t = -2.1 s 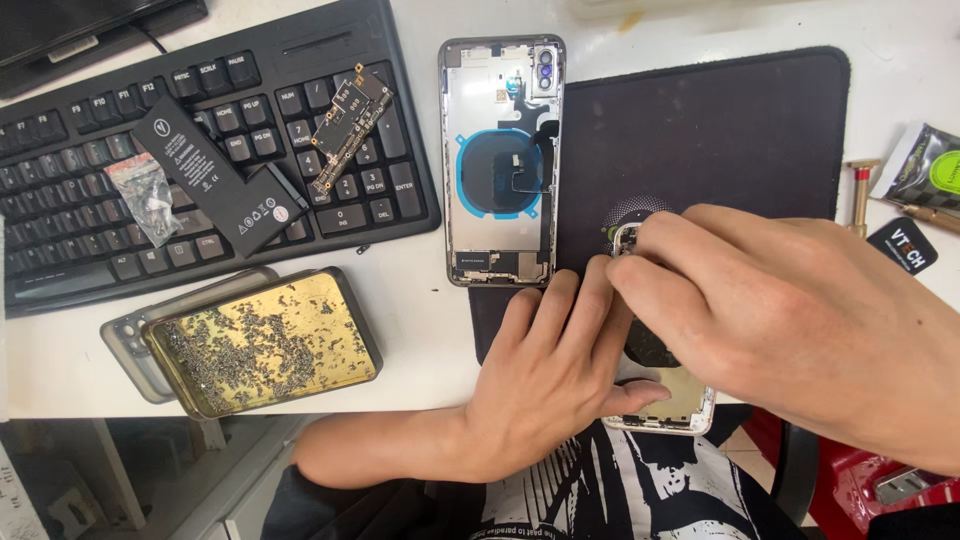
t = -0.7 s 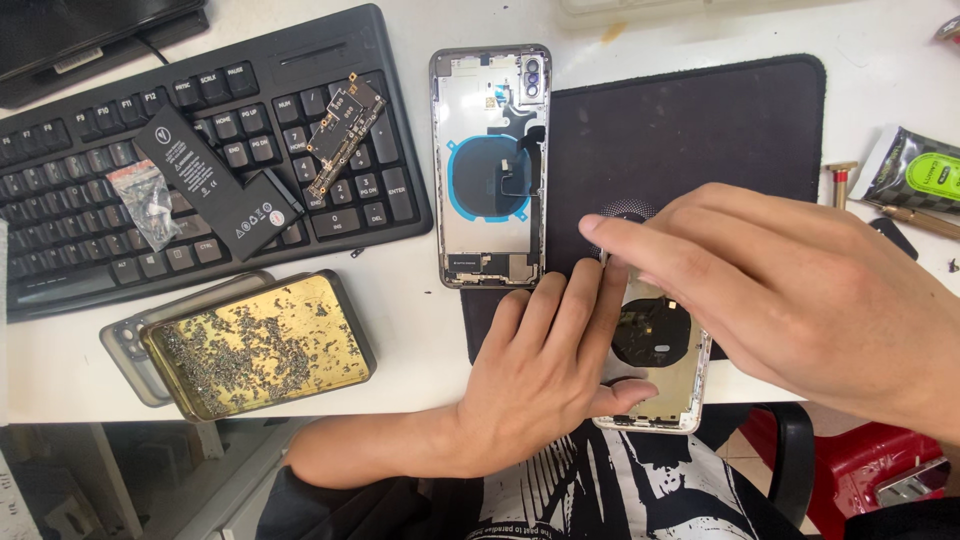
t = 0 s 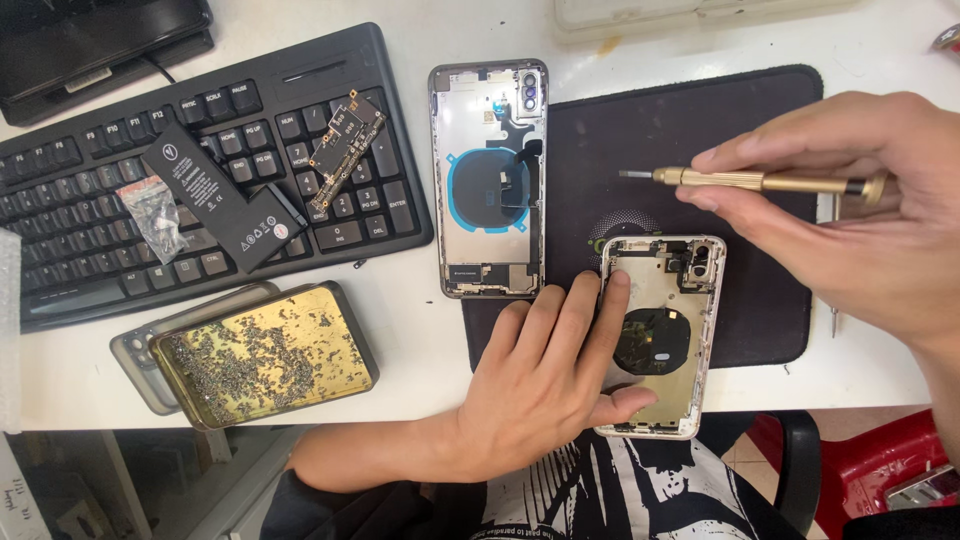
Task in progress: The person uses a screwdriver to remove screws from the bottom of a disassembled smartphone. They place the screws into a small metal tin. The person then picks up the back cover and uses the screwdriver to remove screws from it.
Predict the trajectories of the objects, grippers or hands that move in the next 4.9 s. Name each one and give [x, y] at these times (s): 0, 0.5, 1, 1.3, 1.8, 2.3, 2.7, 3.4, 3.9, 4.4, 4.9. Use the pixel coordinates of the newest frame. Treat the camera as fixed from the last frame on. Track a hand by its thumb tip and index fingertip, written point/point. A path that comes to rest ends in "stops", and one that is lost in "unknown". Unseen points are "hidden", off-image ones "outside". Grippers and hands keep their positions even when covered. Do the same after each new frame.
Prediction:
gold precision screwdriver: [765, 181] [673, 165] [696, 255] [699, 262] [706, 268] [681, 184] [688, 189] [704, 237] [691, 226] hidden hidden
left hand: [651, 390]/[609, 278] [651, 391]/[610, 280] [647, 386]/[609, 282] [648, 388]/[607, 281] [648, 387]/[611, 286] [646, 385]/[610, 290] [645, 383]/[610, 290] [646, 376]/[612, 282] [646, 376]/[610, 284] [640, 371]/[602, 291] [639, 371]/[603, 285]
right hand: [713, 186]/[751, 126] [664, 197]/[598, 169] [699, 269]/[669, 237] [697, 283]/[677, 257] [710, 285]/[684, 257] [659, 214]/[606, 193] [694, 233]/[618, 194] [683, 261]/[697, 166] [661, 247]/[675, 164] [647, 300]/[612, 259] [650, 284]/[581, 213]

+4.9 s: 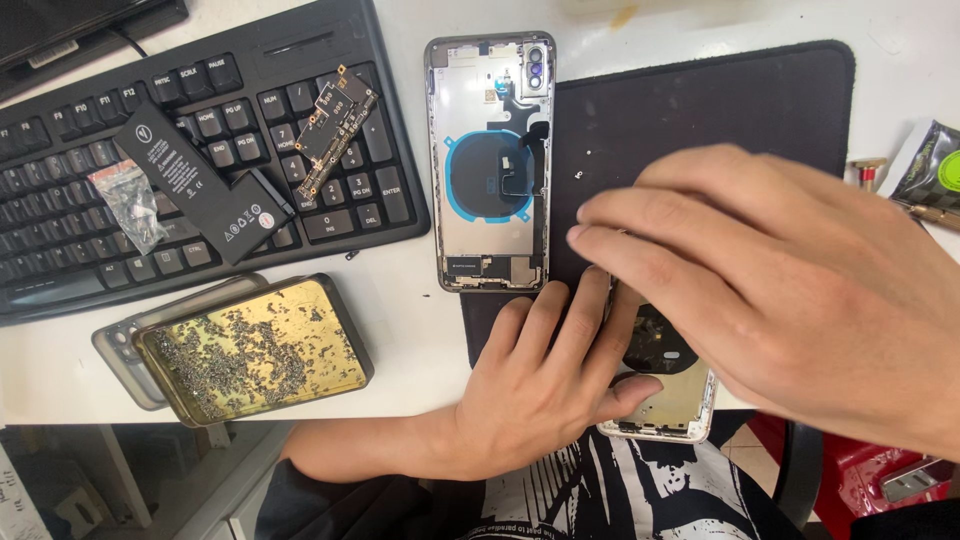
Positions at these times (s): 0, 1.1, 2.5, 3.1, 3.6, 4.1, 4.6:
gold precision screwdriver: hidden [776, 221] [763, 237] [732, 227] [718, 238] [702, 251] [726, 282]
right hand: [672, 289]/[599, 213] [764, 259]/[772, 200] [733, 260]/[774, 167] [700, 246]/[739, 155] [668, 309]/[648, 249] [664, 259]/[676, 204] [653, 295]/[657, 249]

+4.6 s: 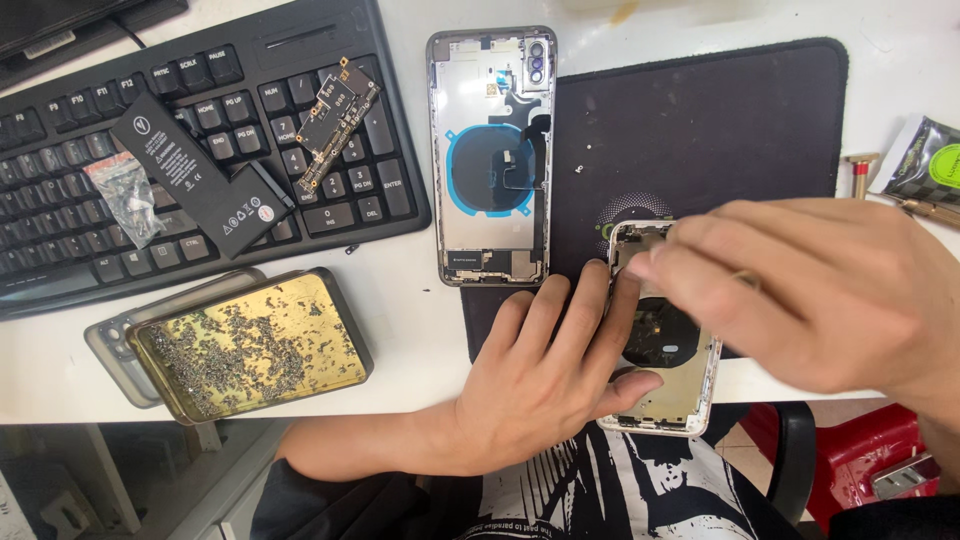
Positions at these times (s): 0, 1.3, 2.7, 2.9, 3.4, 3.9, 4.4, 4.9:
gold precision screwdriver: [727, 273] hidden [797, 198] [826, 250] [770, 280] [704, 276] [697, 267] [741, 296]
left hand: [653, 373]/[617, 278] [651, 374]/[616, 277] [652, 386]/[616, 277] [657, 399]/[616, 281] [656, 388]/[611, 283] [658, 383]/[612, 282] [663, 379]/[614, 281] [630, 432]/[627, 310]
right hand: [655, 288]/[660, 242] [681, 286]/[646, 197] [777, 208]/[788, 161] [799, 249]/[840, 200] [749, 273]/[786, 232] [713, 303]/[728, 276] [712, 313]/[718, 263] [722, 318]/[769, 288]

